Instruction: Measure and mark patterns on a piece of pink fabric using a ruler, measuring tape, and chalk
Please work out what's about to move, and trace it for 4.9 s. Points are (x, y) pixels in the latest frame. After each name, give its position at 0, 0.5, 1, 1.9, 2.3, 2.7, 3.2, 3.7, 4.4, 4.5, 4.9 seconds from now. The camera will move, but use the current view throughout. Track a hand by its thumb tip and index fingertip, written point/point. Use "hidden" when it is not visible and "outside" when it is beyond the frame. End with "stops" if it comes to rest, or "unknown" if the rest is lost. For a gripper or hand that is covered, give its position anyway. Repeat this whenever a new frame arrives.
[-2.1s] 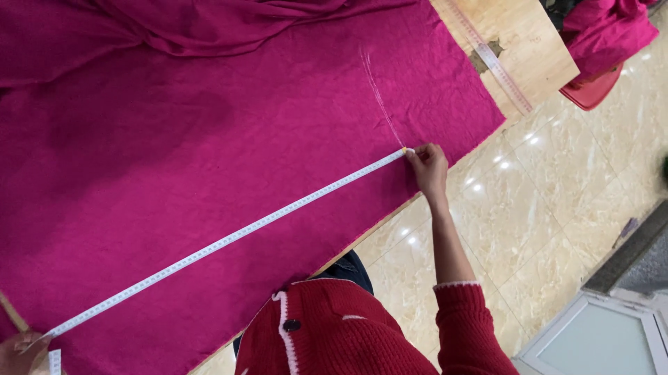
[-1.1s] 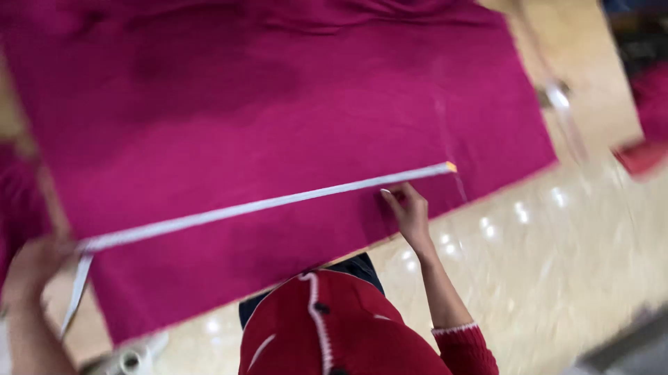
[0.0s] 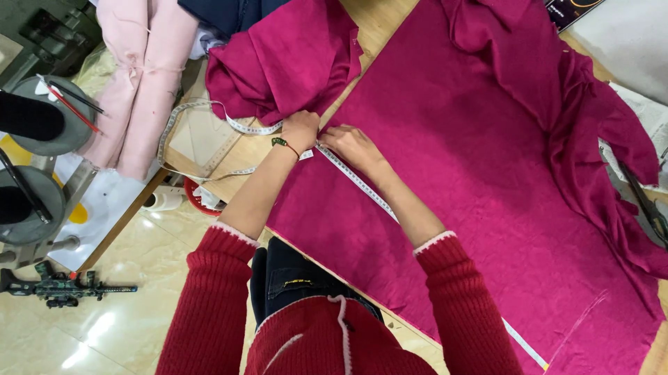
white measuring tape: (355, 180) (362, 184) (390, 213) (406, 226) (446, 198) (447, 200) (448, 199) (439, 194) (430, 187) (432, 188) (437, 186)
white tailor's chalk: (405, 215) (457, 265) (505, 310) (547, 354) (571, 335) (585, 340) (559, 324) (547, 301) (530, 268) (471, 221) (364, 108)
left hand: (311, 137)/(311, 128) (314, 137)/(312, 126) (307, 133)/(308, 121) (306, 132)/(300, 127) (336, 96)/(329, 92) (345, 96)/(342, 92) (348, 97)/(344, 90) (341, 95)/(335, 89) (349, 97)/(350, 86) (350, 98)/(352, 89) (358, 84)/(358, 88)
right hand: (319, 145)/(319, 144) (351, 134)/(350, 134) (510, 314)/(509, 317) (548, 351)/(549, 359) (571, 333)/(574, 341) (585, 338)/(586, 344) (560, 325)/(564, 328) (559, 325)/(562, 334) (530, 270)/(534, 274) (475, 227)/(482, 221) (365, 108)/(370, 104)

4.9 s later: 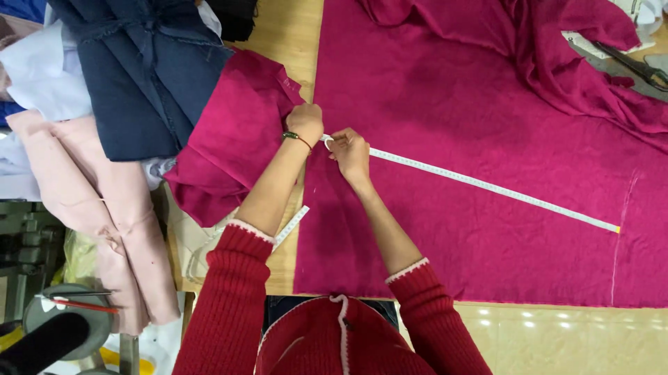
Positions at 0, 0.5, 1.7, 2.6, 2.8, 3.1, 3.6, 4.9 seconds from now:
white measuring tape: (433, 170) (428, 169) (433, 177) (459, 149) (414, 145) (462, 145) (464, 144) (435, 130)
white tailor's chalk: (329, 144) (317, 163) (616, 234) (631, 214) (642, 222) (616, 216) (613, 215) (465, 131)
left hand: (310, 116)/(312, 118) (310, 115)/(313, 121) (292, 138)/(286, 137) (321, 90)/(317, 93) (321, 89)/(317, 89) (321, 88)/(316, 88) (324, 87)/(318, 88) (330, 88)/(325, 82)
right hand: (329, 143)/(332, 137) (319, 159)/(317, 155) (616, 232)/(619, 237) (630, 211)/(636, 218) (640, 219)/(645, 226) (617, 215)/(621, 217) (614, 214)/(619, 217) (470, 131)/(475, 122)

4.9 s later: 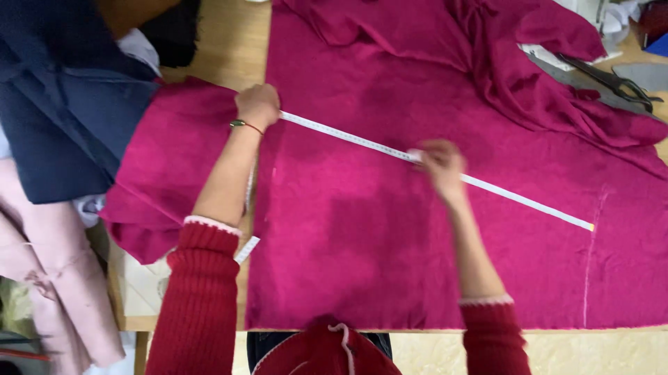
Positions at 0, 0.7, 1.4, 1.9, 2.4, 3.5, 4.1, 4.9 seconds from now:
white measuring tape: (391, 151) (390, 149) (407, 154) (405, 160) (423, 166) (460, 141) (447, 136) (432, 125)
white tailor's chalk: (414, 155) (291, 109) (342, 129) (530, 226) (578, 220) (588, 205) (575, 205) (580, 206)
left hand: (279, 112)/(274, 105) (269, 101)/(276, 103) (270, 99)/(275, 102) (269, 101)/(271, 99) (289, 121)/(289, 106) (317, 72)/(306, 74) (318, 68)/(315, 69) (312, 65)/(309, 46)
right hand: (419, 155)/(424, 146) (294, 108)/(292, 100) (345, 127)/(350, 121) (528, 224)/(530, 224) (577, 218)/(582, 224) (588, 203)/(593, 207) (576, 204)/(578, 208) (581, 202)/(586, 208)

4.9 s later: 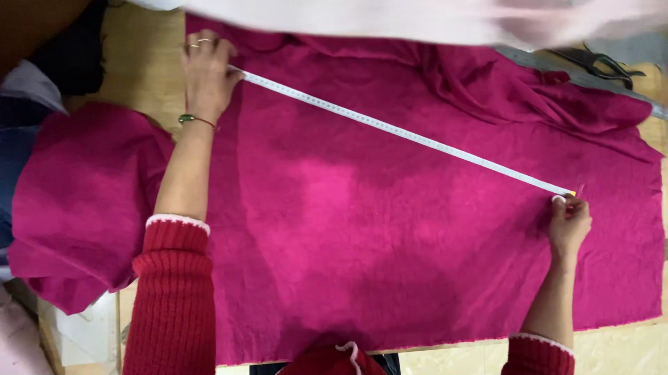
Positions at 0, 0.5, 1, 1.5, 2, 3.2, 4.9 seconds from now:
white measuring tape: (386, 127) (380, 121) (361, 114) (306, 94) (304, 94) (373, 129) (481, 216)
white tailor's chalk: (558, 200) (558, 198) (398, 107) (233, 70) (232, 71) (423, 285) hidden
left hand: (243, 75)/(233, 55) (241, 92)/(242, 76) (246, 93)/(244, 78) (245, 94)/(241, 76) (245, 93)/(241, 76) (306, 133)/(310, 127) unknown
right hand: (559, 196)/(565, 202) (559, 194)/(566, 200) (399, 111)/(399, 103) (231, 62)/(228, 64) (227, 63)/(230, 66) (426, 284)/(425, 281) (660, 277)/(664, 282)

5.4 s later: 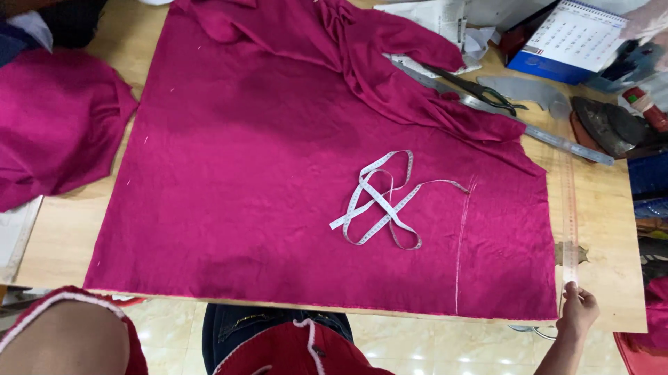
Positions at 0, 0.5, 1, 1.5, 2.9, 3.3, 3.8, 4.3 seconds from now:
white tailor's chalk: hidden hidden (137, 245) (199, 131) (207, 38) (199, 54) (191, 81) (186, 86)
long clear plastic ruler: (569, 198) (371, 98) outside outside outside outside outside outside
right hand: (571, 279)/(573, 285) (395, 256)/(397, 255) (136, 244)/(140, 245) (199, 135)/(205, 125) (205, 38)/(207, 33) (198, 54)/(201, 52) (190, 80)/(192, 75) (185, 85)/(188, 83)

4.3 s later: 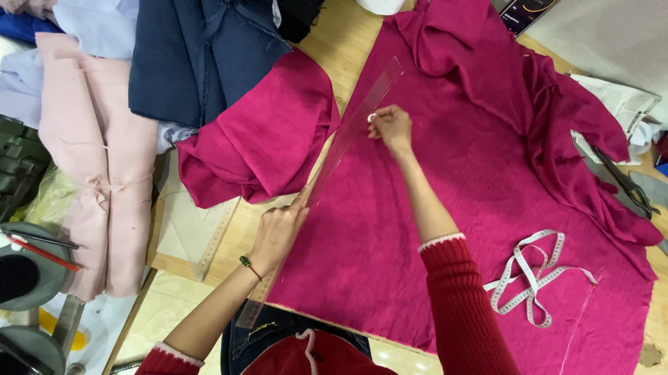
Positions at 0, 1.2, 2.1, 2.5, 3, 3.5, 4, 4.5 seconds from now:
white tailor's chalk: (372, 118) (336, 178) (327, 197) (294, 275) (310, 227) (276, 317) (293, 267) (332, 357)
long clear plastic ruler: (319, 185) (318, 192) (310, 216) (307, 220) (300, 224) (301, 230) (303, 229) (311, 253)
left hand: (306, 213)/(310, 189) (305, 227)/(306, 201) (295, 246)/(295, 223) (293, 250)/(293, 226) (288, 260)/(287, 238) (288, 262)/(285, 238) (287, 265)/(284, 243) (303, 284)/(301, 267)
right hand: (372, 117)/(373, 114) (339, 180)/(338, 173) (327, 198)/(327, 190) (299, 275)/(294, 267) (312, 227)/(310, 220) (283, 315)/(278, 307) (294, 268)/(294, 260) (334, 360)/(333, 352)

